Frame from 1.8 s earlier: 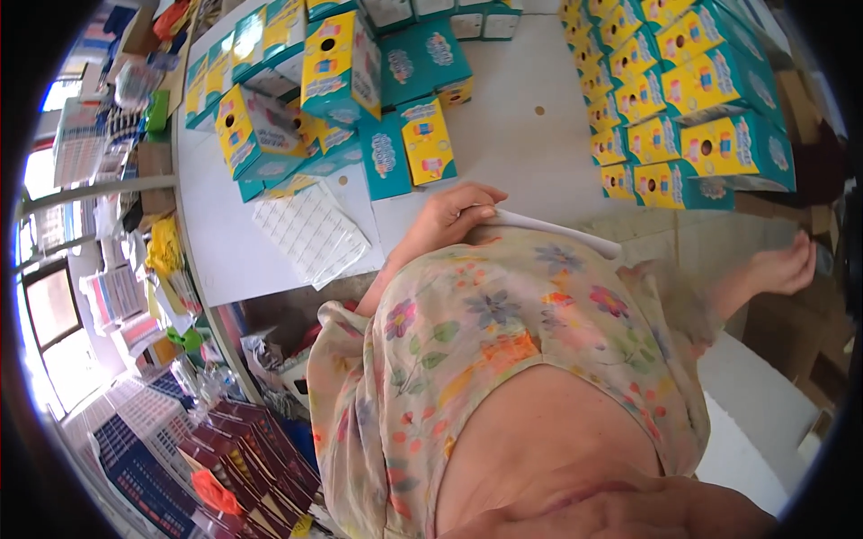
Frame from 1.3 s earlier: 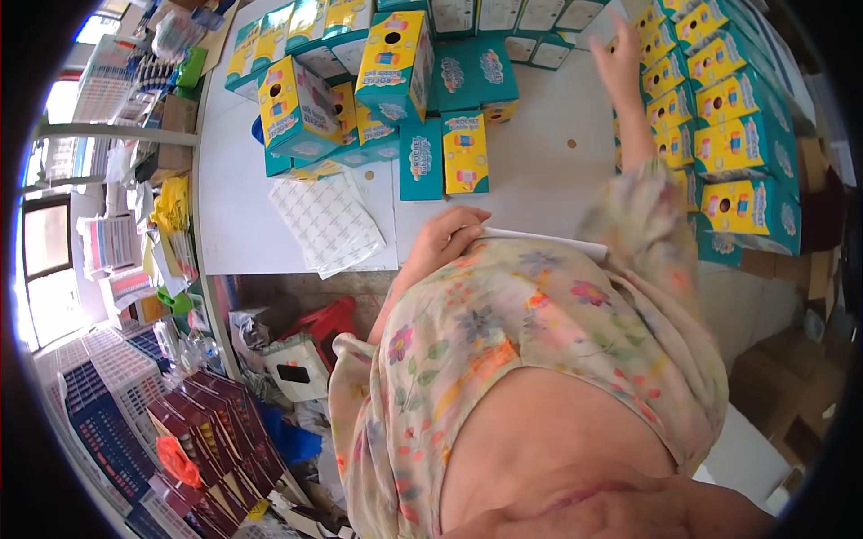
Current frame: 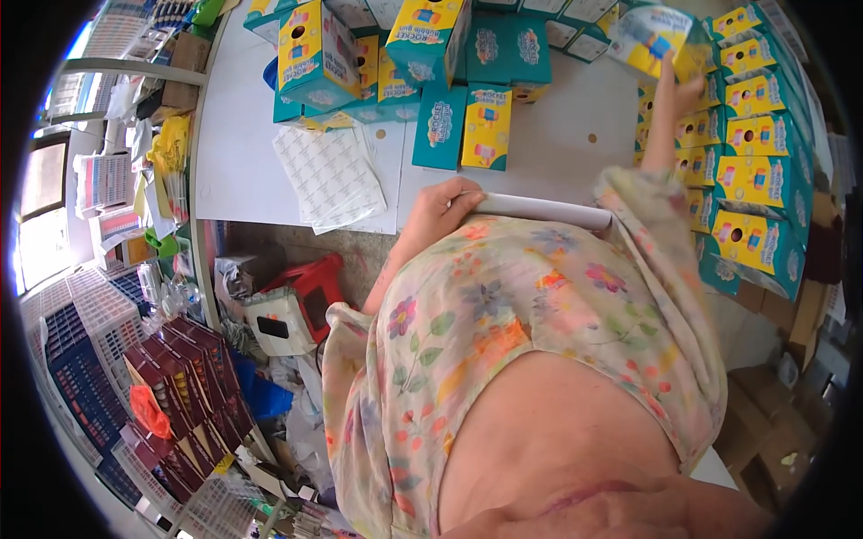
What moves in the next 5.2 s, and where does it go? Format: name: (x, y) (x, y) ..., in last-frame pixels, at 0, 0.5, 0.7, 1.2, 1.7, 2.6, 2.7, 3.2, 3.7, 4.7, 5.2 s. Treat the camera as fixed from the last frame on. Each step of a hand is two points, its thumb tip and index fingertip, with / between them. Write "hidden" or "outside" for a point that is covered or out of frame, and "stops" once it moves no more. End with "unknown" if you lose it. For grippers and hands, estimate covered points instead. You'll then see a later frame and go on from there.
white label sheet: (542, 210) (545, 225) (520, 191) (523, 194) (525, 188) (548, 220) (549, 220) (547, 214) (484, 159) (520, 167) (515, 170)
teal and yellow bubble gun box: (654, 40) (518, 131) (474, 123) (468, 119) (468, 119) (471, 129) (471, 128) (470, 128) (467, 111) (600, 107) (588, 118)
left hand: (476, 195)/(477, 196) (479, 212)/(483, 210) (465, 194)/(467, 188) (485, 180)/(484, 148) (495, 177)/(505, 176) (506, 216)/(508, 202) (506, 216)/(508, 202) (500, 201)/(502, 193) (437, 167)/(434, 163) (465, 173)/(465, 170) (477, 168)/(468, 161)
right hand: (668, 53)/(694, 62) (584, 138)/(563, 123) (538, 133)/(524, 125) (501, 174)/(494, 162) (497, 207)/(489, 205) (519, 141)/(523, 140) (519, 142)/(523, 141) (519, 145)/(520, 135) (505, 131)/(510, 99) (593, 134)/(626, 125) (552, 162)/(551, 122)

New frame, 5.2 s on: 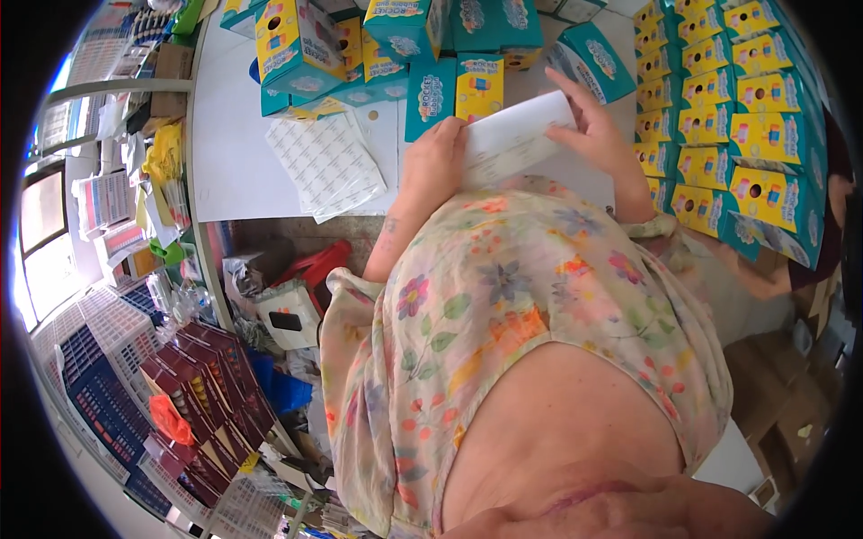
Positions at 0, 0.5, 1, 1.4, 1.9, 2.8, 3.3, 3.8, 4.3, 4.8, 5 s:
white label sheet: (515, 136) (510, 148) (493, 148) (483, 142) (474, 141) (502, 182) (506, 186) (510, 186) (509, 181) (509, 163) (527, 171)
teal and yellow bubble gun box: hidden hidden hidden outside outside (476, 91) (476, 97) (480, 99) (481, 96) (565, 120) (587, 139)
strip of white backing paper: hidden hidden (520, 134) outside hidden hidden hidden hidden hidden hidden hidden
left hand: (474, 138)/(464, 131) (493, 174)/(488, 152) (481, 152)/(479, 147) (458, 146)/(456, 148) (449, 148)/(448, 150) (494, 183)/(489, 174) (504, 185)/(498, 177) (502, 183)/(499, 179) (497, 177)/(495, 174) (480, 155)/(482, 154) (503, 163)/(506, 164)
right hand: (553, 125)/(548, 84) (534, 142)/(531, 130) (523, 140)/(522, 129) (560, 14)/outside outside (542, 105)/(547, 82) (530, 102)/(533, 102) (531, 111)/(536, 110) (514, 99)/(523, 64) (581, 160)/(576, 113) (594, 186)/(607, 139)

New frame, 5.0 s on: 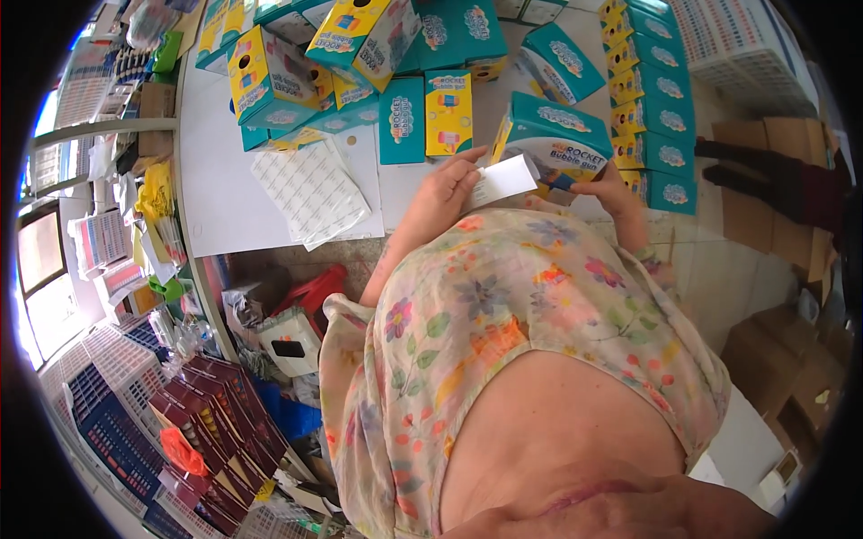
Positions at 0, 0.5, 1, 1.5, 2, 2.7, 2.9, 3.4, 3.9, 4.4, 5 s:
white label sheet: (500, 181) (497, 179) (490, 174) (477, 174) (466, 164) (478, 180) (469, 172) (471, 156) (472, 165) (518, 194) (516, 187)
teal and yellow bubble gun box: (560, 63) (560, 63) (570, 45) stops
teal and yellow bubble gun box: (553, 141) (555, 103) (552, 90) (569, 85) stops
teal and yellow bubble gun box: (542, 11) (542, 11) (542, 11) outside outside (460, 98) (433, 109) (427, 108) stops
left hand: (476, 175)/(479, 176) (471, 176)/(480, 168) (465, 172)/(472, 163) (451, 174)/(457, 168) (440, 170)/(444, 164) (462, 177)/(456, 175) (449, 172)/(443, 169) (445, 165)/(437, 160) (440, 166)/(434, 167) (487, 194)/(480, 186) (479, 188)/(471, 181)
right hand: (573, 187)/(582, 138) (555, 140)/(596, 117) (555, 116)/(555, 61) (550, 11)/outside outside (523, 96)/(514, 82) (491, 102)/(485, 86) (499, 146)/(486, 127) (498, 152)/(496, 149) (488, 117)/(491, 116) (483, 121)/(486, 117)

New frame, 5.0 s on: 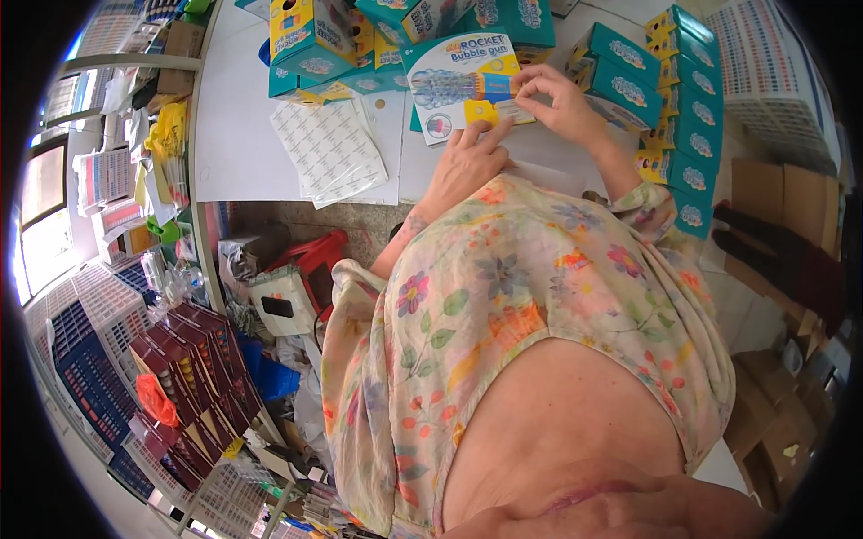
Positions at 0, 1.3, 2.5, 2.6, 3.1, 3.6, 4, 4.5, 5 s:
white label sheet: (542, 177) (569, 182) (524, 156) (520, 134) (550, 143) (517, 131) (521, 154) (543, 165) (529, 150)
teal and yellow bubble gun box: (465, 86) (604, 155) (616, 125) stops
teal and yellow bubble gun box: (489, 90) (489, 90) (511, 93) (511, 90) (519, 102) (499, 99) stops
teal and yellow bubble gun box: (411, 16) (411, 16) (411, 16) (411, 16) (411, 16) (411, 16) (410, 11) outside (548, 31)
left hand: (505, 171)/(498, 162) (528, 166)/(537, 165) (482, 155)/(484, 155) (484, 145)/(486, 146) (518, 145)/(521, 147) (480, 138)/(489, 137) (482, 155)/(485, 153) (498, 162)/(501, 157) (486, 148)/(495, 144)
right hand: (520, 106)/(524, 103) (613, 184)/(641, 152) (506, 117)/(497, 96) (510, 118)/(507, 93) (520, 129)/(519, 108) (530, 67)/(530, 40) (439, 0)/outside outside (585, 40)/(553, 32)

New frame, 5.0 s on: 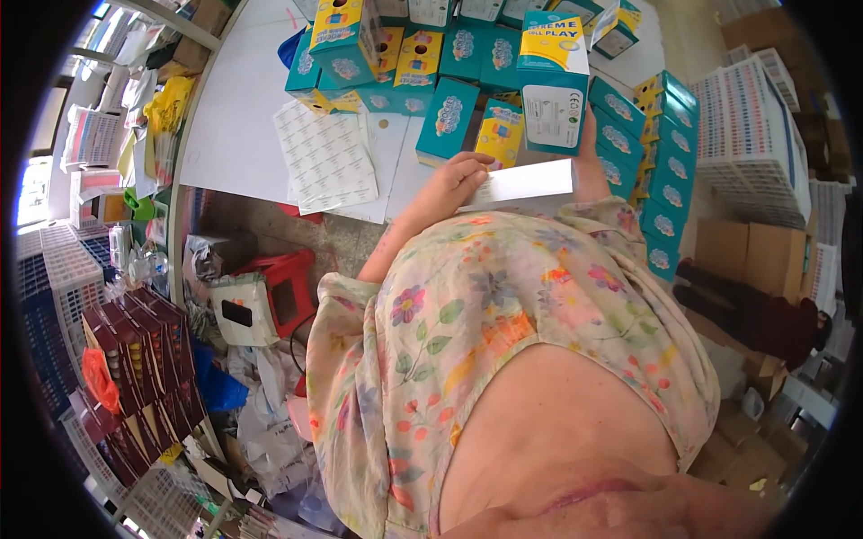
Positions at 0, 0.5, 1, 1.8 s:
white label sheet: (523, 182) (392, 85) (551, 109) (487, 140)
teal and yellow bubble gun box: (554, 81) (524, 83) (487, 135) (474, 126)
left hand: (486, 175)/(493, 174) (415, 114)/(433, 113) (489, 115)/(495, 121) (477, 139)/(472, 137)
right hand: (584, 94)/(559, 82) (601, 92)/(579, 61) (567, 88)/(525, 84) (528, 124)/(524, 95)

